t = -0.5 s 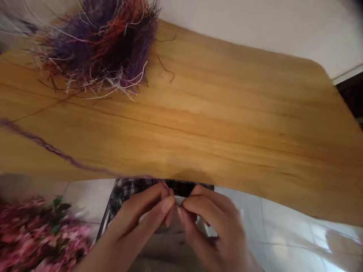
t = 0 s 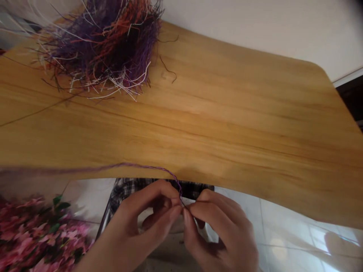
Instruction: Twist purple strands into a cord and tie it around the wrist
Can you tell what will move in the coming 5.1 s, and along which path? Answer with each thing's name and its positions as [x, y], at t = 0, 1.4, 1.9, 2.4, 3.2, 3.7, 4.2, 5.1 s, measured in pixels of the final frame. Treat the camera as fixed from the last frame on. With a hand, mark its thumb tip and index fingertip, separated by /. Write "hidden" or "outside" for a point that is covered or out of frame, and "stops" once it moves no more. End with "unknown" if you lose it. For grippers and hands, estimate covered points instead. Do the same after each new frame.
twisted purple cord: [122, 164] [215, 70] [192, 45] [187, 14] [177, 46] [183, 58] [205, 59] [183, 52]
right hand: [190, 210]/[189, 227] [211, 154]/[224, 186] [199, 117]/[201, 133] [200, 66]/[201, 86] [195, 75]/[195, 93] [193, 78]/[195, 95] [196, 75]/[197, 92] [197, 72]/[198, 93]

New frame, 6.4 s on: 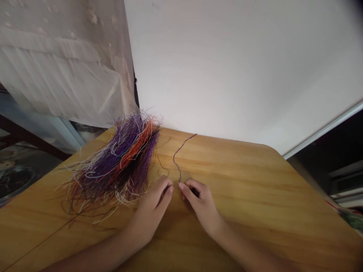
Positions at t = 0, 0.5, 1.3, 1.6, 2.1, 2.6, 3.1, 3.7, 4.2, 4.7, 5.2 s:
twisted purple cord: [175, 155] [166, 167] [154, 199] [147, 211] [147, 216] [145, 214] [145, 200] [139, 212] [148, 216] [173, 241] [184, 238]
left hand: [173, 186]/[170, 198] [178, 186]/[170, 201] [180, 187]/[176, 204] [182, 189]/[180, 200] [182, 188]/[179, 201] [179, 187]/[176, 197] [175, 183]/[173, 192] [179, 187]/[176, 190] [180, 187]/[179, 191] [179, 187]/[176, 193] [180, 188]/[178, 196]
right hand: [180, 183]/[186, 200] [177, 191]/[188, 204] [182, 184]/[187, 198] [186, 185]/[189, 193] [185, 188]/[187, 195] [178, 203]/[173, 210] [179, 190]/[178, 199] [181, 191]/[183, 206] [187, 182]/[186, 196] [183, 183]/[182, 197] [179, 184]/[181, 198]

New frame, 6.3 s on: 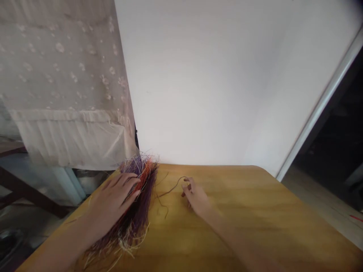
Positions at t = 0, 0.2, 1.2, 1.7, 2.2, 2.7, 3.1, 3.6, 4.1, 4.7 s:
left hand: [138, 190]/[140, 184] [133, 193]/[136, 184] [134, 195]/[137, 197] [132, 198]/[135, 192] [134, 203]/[139, 197] [133, 204]/[138, 200] [129, 200]/[133, 199] [136, 206]/[138, 196] [131, 207]/[133, 207] [129, 206]/[131, 212]
right hand: [181, 185]/[182, 182] [181, 185]/[182, 183] [159, 203]/[161, 196] [167, 197]/[169, 190] [163, 189]/[155, 193] [151, 205]/[139, 198] [154, 213]/[142, 207] [159, 204]/[148, 195] [166, 180]/[156, 179] [149, 203]/[143, 201]

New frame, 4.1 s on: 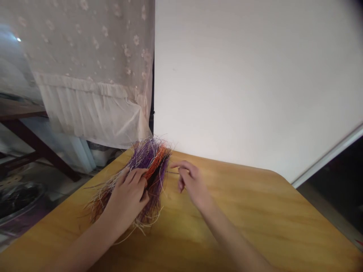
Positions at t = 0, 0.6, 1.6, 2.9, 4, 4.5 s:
bunch of black strands: [153, 180] [153, 180] [170, 185] [173, 187] hidden [178, 187]
left hand: [144, 188]/[146, 187] [143, 186]/[144, 192] [159, 195]/[163, 198] [159, 189]/[166, 180] [147, 191]/[164, 189] [149, 194]/[167, 190]
right hand: [184, 168]/[174, 165] [161, 187]/[156, 184] [164, 180]/[165, 187] [167, 193]/[159, 192] unknown

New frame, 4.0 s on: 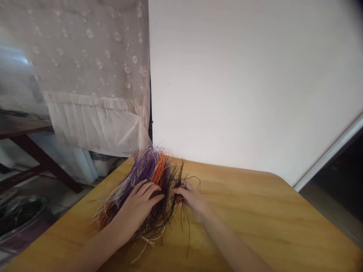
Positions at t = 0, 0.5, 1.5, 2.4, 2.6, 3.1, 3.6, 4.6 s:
bunch of black strands: hidden [175, 193] [181, 186] [232, 185] [238, 201] [221, 215] [180, 171] [154, 154]
left hand: [147, 199]/[164, 196] [148, 201]/[166, 197] [151, 205]/[172, 192] [154, 203]/[170, 202] [169, 197]/[178, 202] [229, 193]/[230, 196] [182, 154]/[181, 162] [154, 135]/[154, 145]

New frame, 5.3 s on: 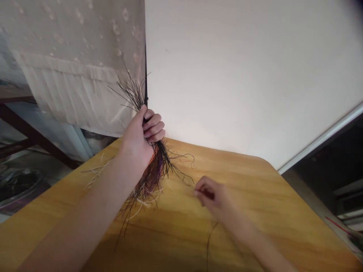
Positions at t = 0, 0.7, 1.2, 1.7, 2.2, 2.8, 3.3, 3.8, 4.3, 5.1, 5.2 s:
bunch of black strands: [147, 130] [202, 161] [168, 131] [172, 139] [193, 168] [198, 168] [201, 165] [196, 155] [214, 166] [221, 167] [223, 166]
single black strand: [209, 243] [209, 243] [209, 243] [223, 237] [226, 199] [225, 163] hidden hidden hidden hidden hidden
left hand: [149, 108]/[146, 119] [219, 156]/[224, 171] [170, 109]/[168, 129] [175, 119]/[168, 134] [199, 145]/[197, 158] [214, 153]/[216, 164] [220, 152]/[226, 164] [210, 145]/[204, 161] [227, 166]/[230, 178] [232, 176]/[231, 169] [231, 178]/[231, 164]
right hand: [196, 193]/[199, 197] [211, 180]/[213, 189] [221, 233]/[212, 237] outside/[211, 263] [226, 202]/[222, 206] [224, 171]/[215, 162] [222, 183]/[213, 171] [233, 182]/[221, 176] [205, 179]/[207, 176] [215, 172]/[217, 182] [217, 170]/[218, 180]

